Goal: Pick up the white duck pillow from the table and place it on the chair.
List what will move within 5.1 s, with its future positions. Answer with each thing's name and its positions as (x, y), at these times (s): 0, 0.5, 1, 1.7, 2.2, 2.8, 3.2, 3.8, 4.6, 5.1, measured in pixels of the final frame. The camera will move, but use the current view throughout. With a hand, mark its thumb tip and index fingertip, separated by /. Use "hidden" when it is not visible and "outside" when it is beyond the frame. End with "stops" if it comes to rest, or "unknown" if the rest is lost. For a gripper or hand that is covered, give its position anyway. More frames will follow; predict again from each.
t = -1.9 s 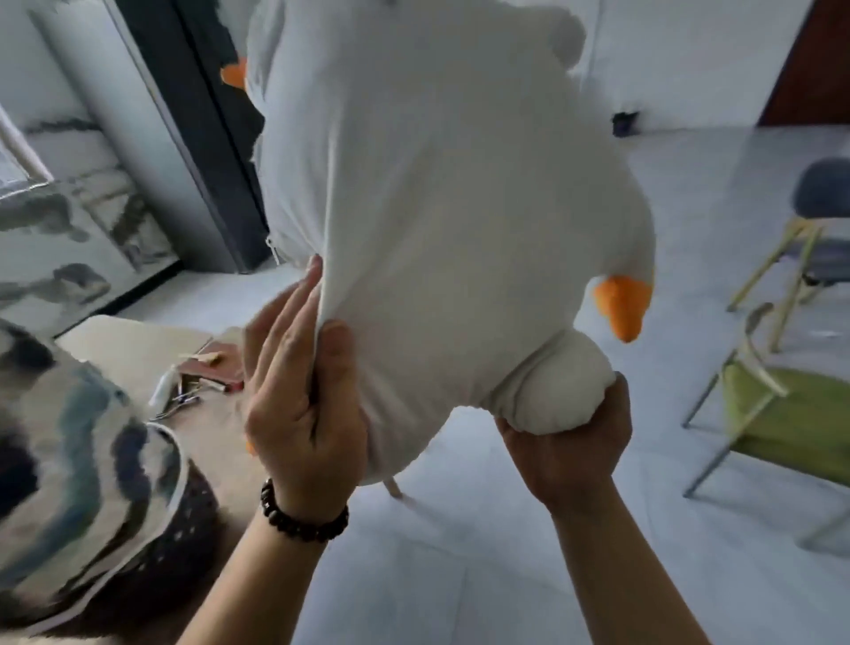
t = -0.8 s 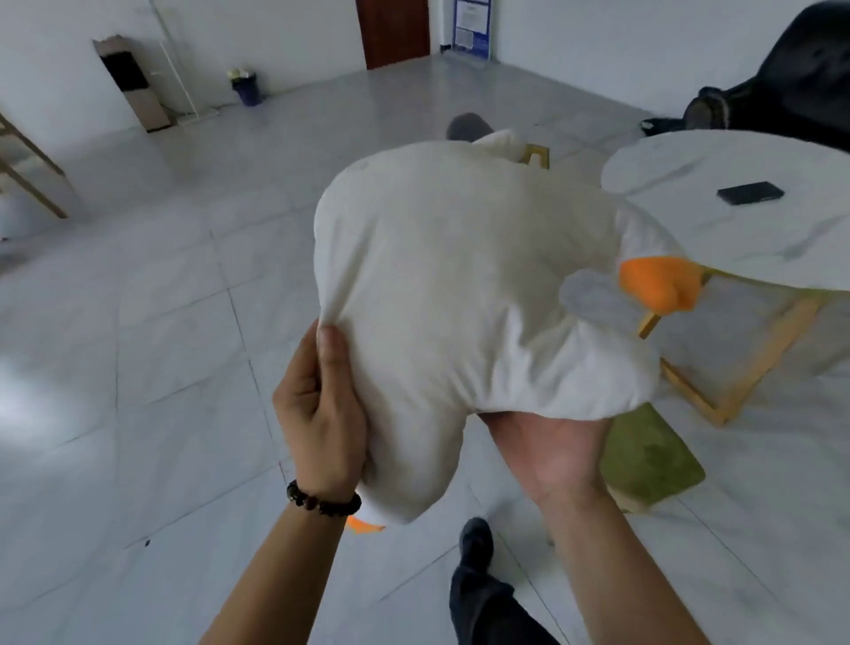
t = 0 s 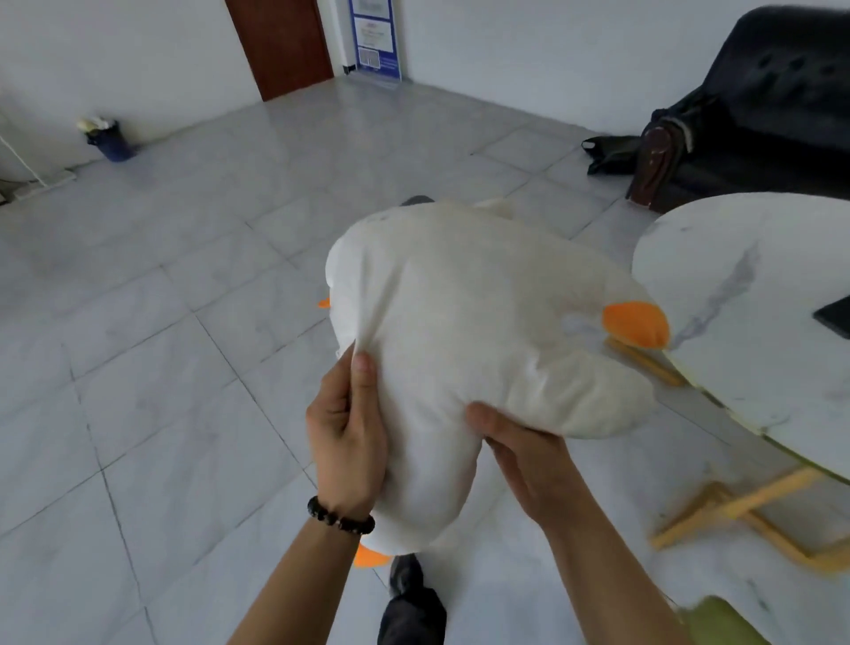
white duck pillow: (458, 332) (552, 184) (503, 238) (464, 254) (460, 261) (453, 263) (459, 256) (454, 262) (451, 263) (451, 256)
left hand: (360, 359)/(383, 350) (475, 194)/(486, 191) (475, 246)/(473, 240) (450, 258)/(437, 260) (432, 245)/(428, 251) (431, 242)/(424, 260) (486, 263)/(483, 259) (474, 269)/(477, 258) (468, 265)/(473, 254) (466, 274)/(469, 261)
right hand: (460, 416)/(470, 362) (512, 229)/(534, 215) (485, 282)/(507, 265) (472, 279)/(489, 291) (467, 287)/(481, 295) (466, 282)/(476, 298) (460, 333)/(478, 318) (448, 309)/(471, 298) (497, 258)/(503, 257) (484, 242)/(486, 242)

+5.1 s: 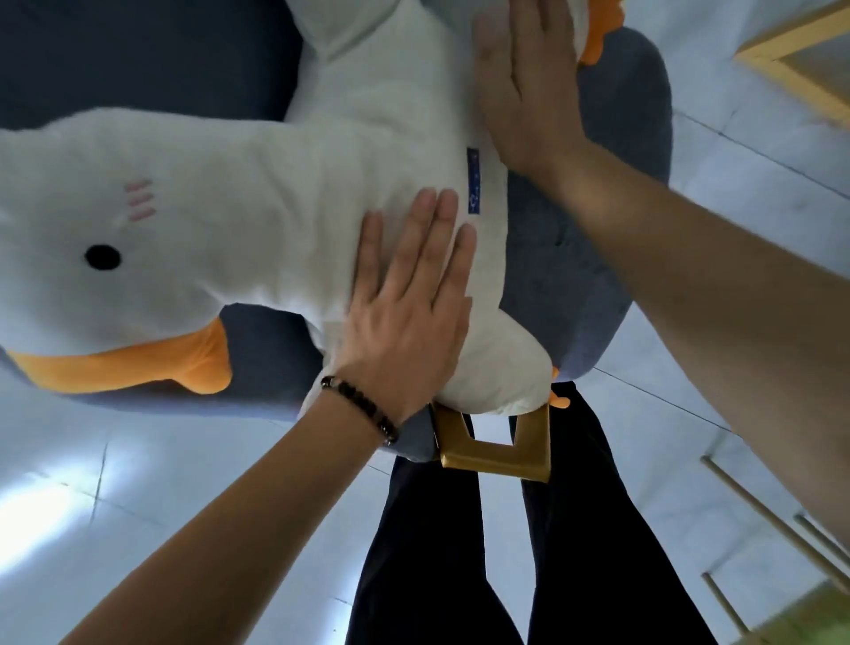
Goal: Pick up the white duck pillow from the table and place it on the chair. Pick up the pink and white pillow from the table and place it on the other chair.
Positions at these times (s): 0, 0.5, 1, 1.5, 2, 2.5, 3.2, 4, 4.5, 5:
white duck pillow: (379, 213) (374, 232) (373, 244) (372, 228) (415, 221) stops
left hand: (462, 286)/(454, 214) (406, 382)/(389, 314) (435, 400)/(417, 332) (404, 277)/(363, 187) outside unknown
right hand: (479, 17)/outside (399, 105)/(423, 65) (482, 395)/(494, 315) (472, 404)/(490, 318) outside/(806, 511) unknown

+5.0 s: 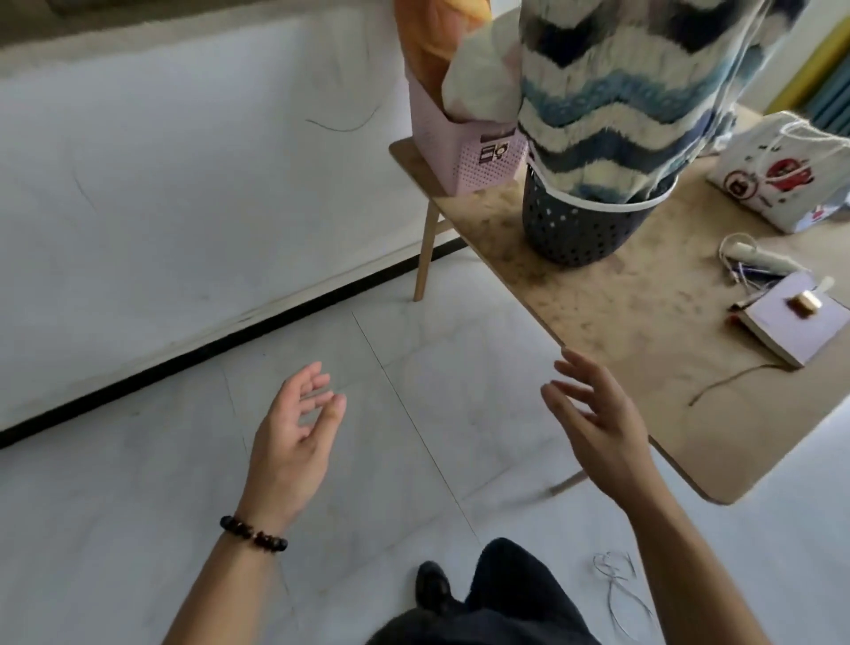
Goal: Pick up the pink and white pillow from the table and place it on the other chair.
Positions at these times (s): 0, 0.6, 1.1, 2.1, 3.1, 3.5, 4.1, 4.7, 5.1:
pink and white pillow: (485, 73) (485, 73) (485, 73) (470, 0) (54, 154) outside hidden hidden outside
left hand: (340, 398)/(324, 363) (336, 144)/(332, 127) (361, 93)/(370, 83) (424, 68)/(432, 77) (181, 122)/(236, 173) outside unknown
right hand: (548, 391)/(558, 352) (445, 154)/(462, 141) (436, 94)/(489, 99) outside outside outside unknown

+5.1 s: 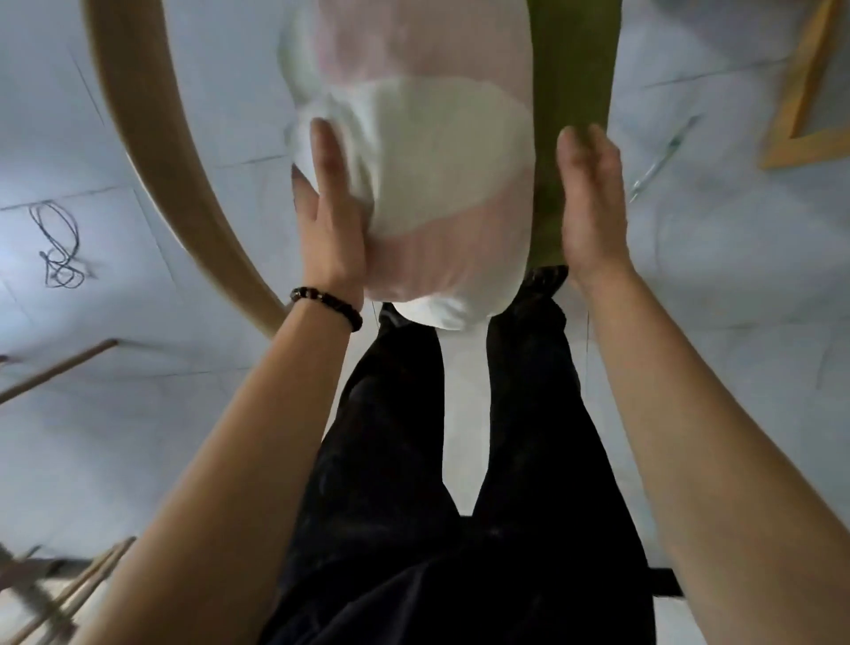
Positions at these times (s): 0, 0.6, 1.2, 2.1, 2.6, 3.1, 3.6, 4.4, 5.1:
pink and white pillow: (418, 153) (325, 103) (325, 98) (322, 86) (319, 87) (320, 95) (329, 103) (338, 115) (338, 115)
left hand: (315, 121)/(317, 130) (282, 140)/(238, 124) (416, 32)/outside (386, 182)/(352, 93) (378, 180)/(349, 97) (386, 20)/outside (425, 98)/(418, 8) (352, 224)/(291, 126) unknown
right hand: (565, 132)/(592, 125) (406, 127)/(440, 119) (421, 160)/(468, 120) (386, 2)/outside outside (415, 104)/(454, 73) (379, 232)/(452, 190) (415, 258)/(465, 194) unknown

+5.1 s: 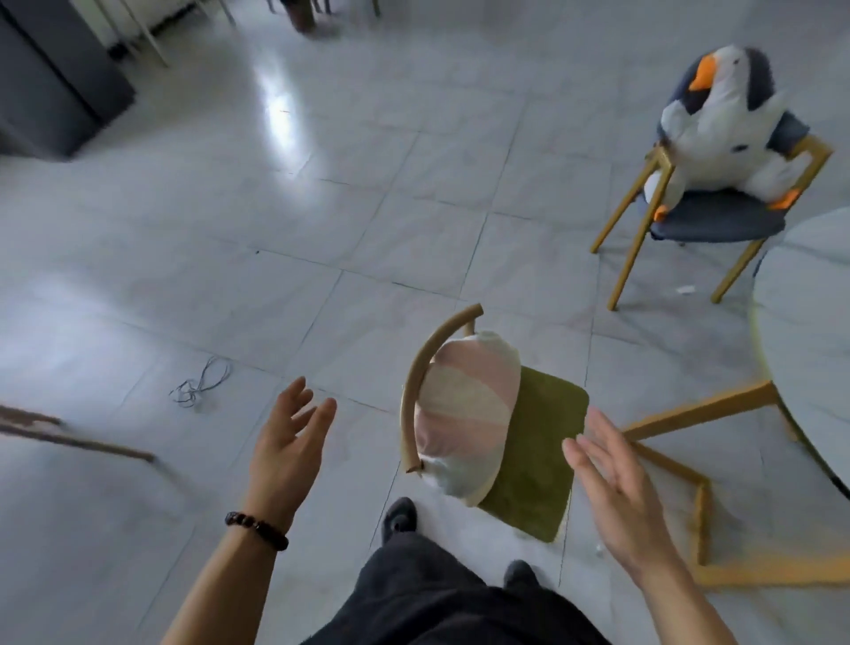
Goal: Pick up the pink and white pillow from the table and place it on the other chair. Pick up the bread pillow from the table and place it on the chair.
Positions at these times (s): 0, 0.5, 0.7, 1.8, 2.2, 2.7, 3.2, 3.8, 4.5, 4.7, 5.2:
left hand: (329, 404)/(307, 377) outside outside unknown
right hand: (569, 440)/(588, 402) (288, 625)/(279, 576) outside outside outside unknown

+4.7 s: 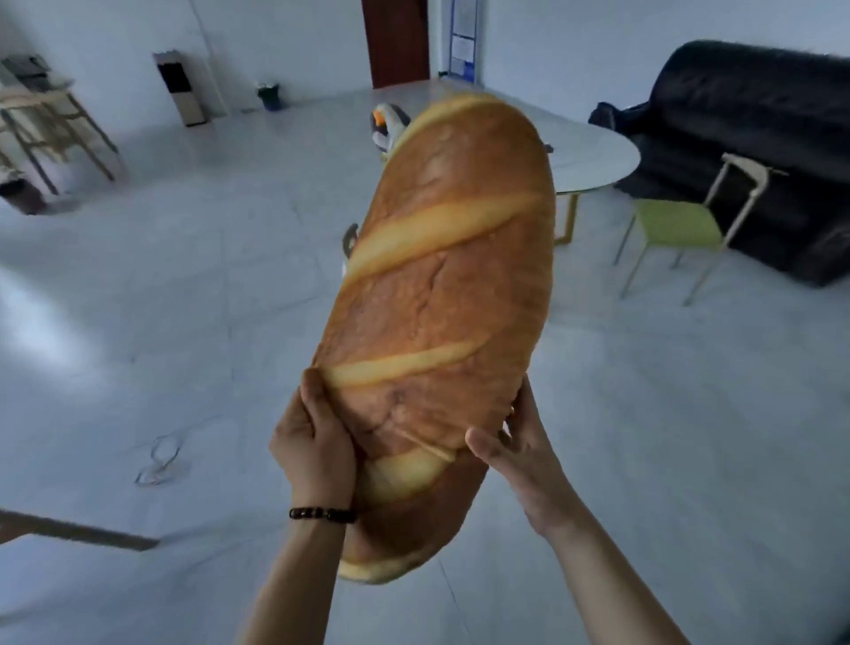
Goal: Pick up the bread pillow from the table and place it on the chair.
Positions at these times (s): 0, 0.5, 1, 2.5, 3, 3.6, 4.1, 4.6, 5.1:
bread loaf pillow: (432, 326) (611, 245) (730, 172) (695, 201) (705, 193) (704, 196) (708, 194) (700, 189) (704, 202)
left hand: (307, 373)/(336, 423) (544, 234)/(556, 255) (704, 151)/(693, 157) (683, 184)/(665, 198) (701, 177)/(682, 197) (700, 187)/(684, 194) (699, 193)/(682, 197) (672, 188)/(665, 193) (674, 188)/(669, 199)
right hand: (462, 429)/(496, 351) (641, 254)/(636, 269) (759, 158)/(766, 187) (709, 180)/(727, 189) (718, 175)/(732, 176) (720, 183)/(730, 186) (690, 177)/(691, 170) (686, 167)/(687, 163) (690, 173)/(691, 171)

